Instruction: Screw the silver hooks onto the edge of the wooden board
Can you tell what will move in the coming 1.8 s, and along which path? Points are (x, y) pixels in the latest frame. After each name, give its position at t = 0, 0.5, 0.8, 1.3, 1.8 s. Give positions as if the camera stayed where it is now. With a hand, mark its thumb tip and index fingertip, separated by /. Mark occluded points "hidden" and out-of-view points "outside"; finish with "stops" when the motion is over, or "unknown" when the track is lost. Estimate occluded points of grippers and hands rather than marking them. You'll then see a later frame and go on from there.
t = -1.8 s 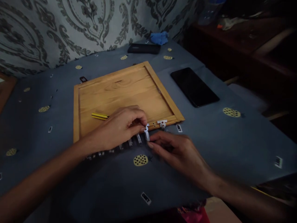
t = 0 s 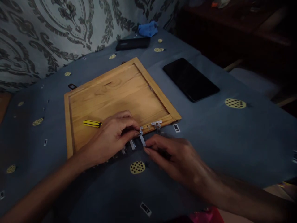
left hand: (138, 130)/(140, 133) (139, 130)/(141, 134) (142, 131)/(140, 140) (135, 130)/(139, 134) (146, 151)/(135, 132)

